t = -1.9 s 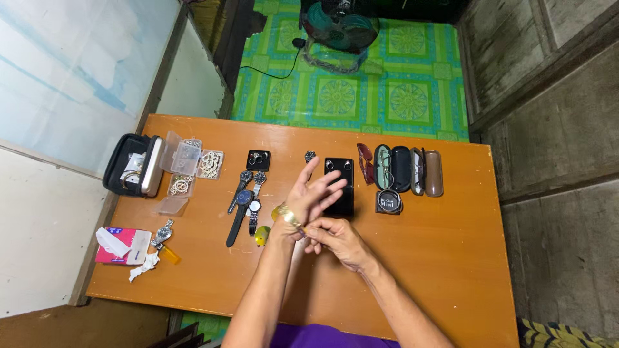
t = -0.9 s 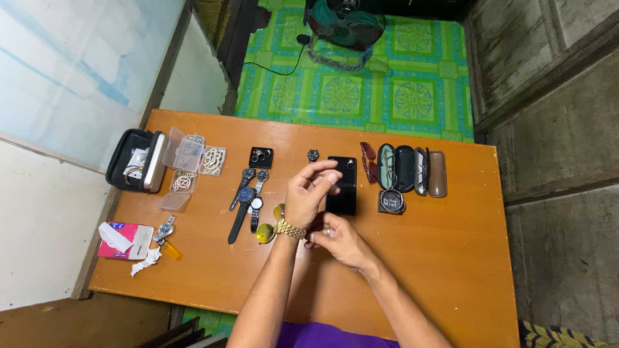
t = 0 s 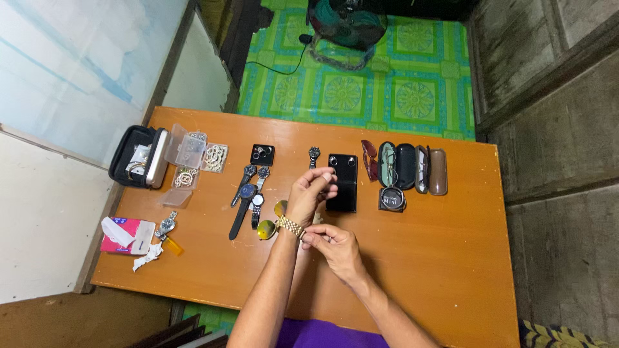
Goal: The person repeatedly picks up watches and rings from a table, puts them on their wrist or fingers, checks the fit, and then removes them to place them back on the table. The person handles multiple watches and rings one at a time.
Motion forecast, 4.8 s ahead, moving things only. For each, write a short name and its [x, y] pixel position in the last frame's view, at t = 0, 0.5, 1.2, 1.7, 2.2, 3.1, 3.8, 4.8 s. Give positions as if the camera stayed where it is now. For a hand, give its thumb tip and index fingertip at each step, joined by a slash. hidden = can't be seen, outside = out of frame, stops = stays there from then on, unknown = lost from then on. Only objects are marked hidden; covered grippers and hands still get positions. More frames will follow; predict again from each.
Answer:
gold metal watch: [291, 227] [292, 229] [271, 252] [273, 258] [273, 260] [280, 259] [281, 258] [284, 250]
silver ring with dark stone: hidden hidden [343, 224] [341, 221] [336, 215] hidden [339, 209] [324, 196]
left hand: [327, 176]/[331, 170] [337, 175]/[339, 164] [310, 200]/[313, 190] [298, 199]/[322, 200] [316, 221]/[321, 207] [329, 222]/[339, 206] [321, 219]/[334, 207] [315, 200]/[320, 195]
right hand: [310, 237]/[306, 232] [306, 235]/[309, 218] [302, 245]/[308, 214] [300, 251]/[307, 202] [300, 250]/[301, 196] [353, 240]/[319, 191] [315, 268]/[302, 206] [313, 270]/[304, 210]

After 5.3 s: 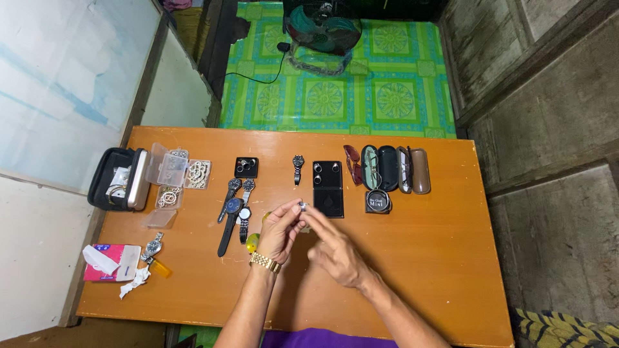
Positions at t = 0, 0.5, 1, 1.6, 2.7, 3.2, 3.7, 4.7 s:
gold metal watch: [265, 262] [264, 261] [255, 275] [240, 295] [274, 236] [267, 243] [267, 243] [275, 235]
silver ring with dark stone: [303, 206] [315, 216] [336, 186] [337, 176] stops
left hand: [294, 209]/[299, 201] [310, 219]/[314, 209] [299, 233]/[299, 221] [284, 251]/[283, 238] [301, 178]/[306, 173] [286, 180]/[290, 174] [279, 182]/[285, 177] [307, 198]/[311, 188]
right hand: [308, 252]/[307, 213] [320, 227]/[318, 222] [336, 190]/[338, 187] [335, 179]/[335, 179] [287, 251]/[288, 234] [282, 254]/[283, 241] [287, 255]/[290, 242] [290, 253]/[293, 243]

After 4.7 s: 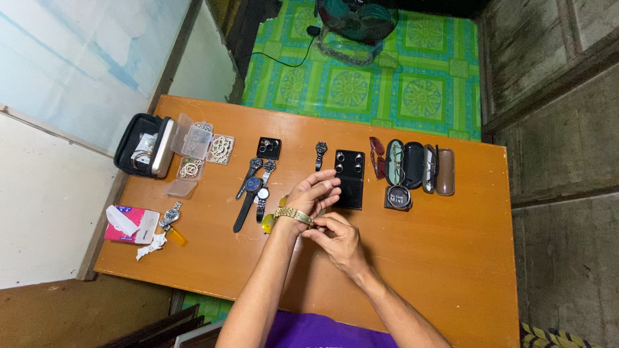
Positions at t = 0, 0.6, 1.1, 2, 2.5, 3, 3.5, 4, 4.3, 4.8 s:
gold metal watch: [294, 215] [306, 216] [322, 211] [326, 203] [327, 202] [324, 197] [305, 163] [307, 153] stops
left hand: [328, 183]/[332, 173] [333, 206]/[343, 195] [322, 210]/[336, 207] [320, 208]/[323, 194] [321, 206]/[322, 191] [318, 201]/[322, 192] [304, 161]/[304, 158] [306, 147]/[307, 145] stops
right hand: [307, 234]/[311, 224] [314, 233]/[316, 228] [324, 224]/[323, 222] [334, 216]/[330, 197] [332, 211]/[328, 199] [327, 204]/[326, 197] [344, 217]/[345, 207] [357, 225]/[357, 217] [358, 227]/[358, 219] [358, 229]/[357, 222]

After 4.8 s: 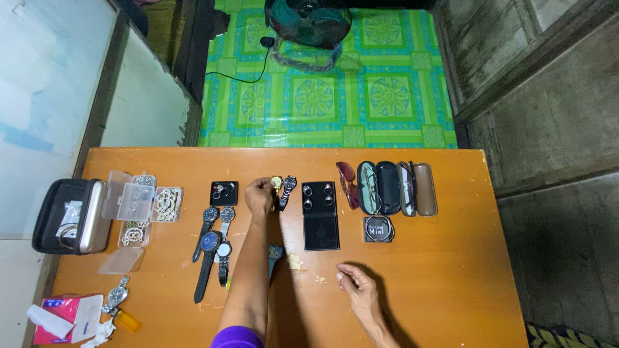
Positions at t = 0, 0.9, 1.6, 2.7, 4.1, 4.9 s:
chunky silver ring: [308, 204] [308, 204] [308, 204] [308, 204] [308, 204] [304, 266]
left hand: [272, 183]/[269, 182] [287, 200]/[281, 195] [234, 250]/[231, 244] [226, 199]/[228, 190] [313, 207]/[307, 205] [289, 280]/[297, 272]
right hand: [339, 276]/[338, 267] [343, 279]/[341, 270] [332, 283]/[330, 273] [317, 276]/[315, 268] [363, 286]/[362, 275] outside/[257, 305]

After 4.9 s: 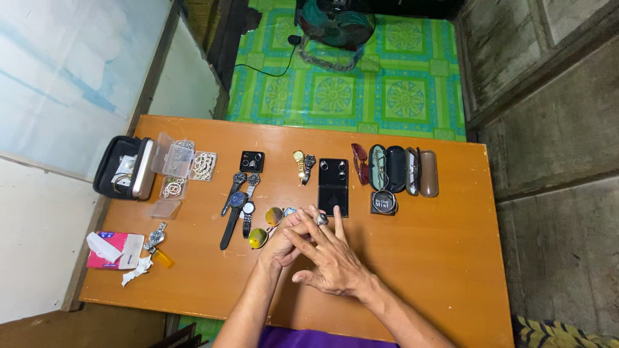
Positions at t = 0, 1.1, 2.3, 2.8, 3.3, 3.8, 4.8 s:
black metal watch with white dial: [248, 210] [248, 210] [247, 210] [292, 214] [305, 222] [302, 215] [297, 218]
chunky silver ring: [321, 219] [342, 226] hidden hidden hidden hidden hidden
left hand: [312, 220]/[318, 215] [319, 235]/[328, 226] [256, 208]/[251, 203] [289, 234]/[289, 220] [302, 235]/[299, 222] [297, 228]/[299, 217] [305, 224]/[306, 195]
right hand: [295, 280]/[287, 230] [310, 237]/[312, 206] [313, 235]/[308, 229] [306, 211]/[302, 215] [310, 221]/[305, 211] [308, 228]/[309, 208] [304, 236]/[300, 208]

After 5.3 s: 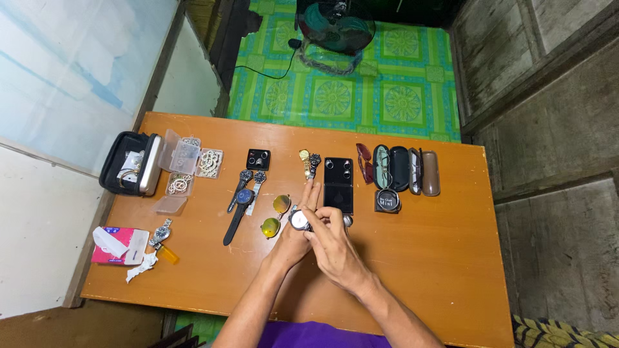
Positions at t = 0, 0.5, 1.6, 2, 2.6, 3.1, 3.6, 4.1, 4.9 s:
black metal watch with white dial: [300, 219] [296, 216] [293, 216] [295, 221] [282, 233] [284, 234] [292, 227] [289, 232] [296, 235]
left hand: [321, 226]/[316, 186] [319, 215]/[313, 173] [312, 190]/[311, 163] [331, 201]/[330, 172] [299, 172]/[314, 160] [297, 172]/[311, 157] [313, 168]/[316, 161] [312, 170]/[318, 162] [340, 187]/[346, 181]
right hand: [308, 235]/[304, 209] [310, 230]/[308, 211] [309, 229]/[304, 228] [308, 236]/[305, 238] [301, 238]/[298, 238] [309, 239]/[306, 240] [311, 234]/[308, 230] [311, 233]/[313, 226] [308, 241]/[316, 228]

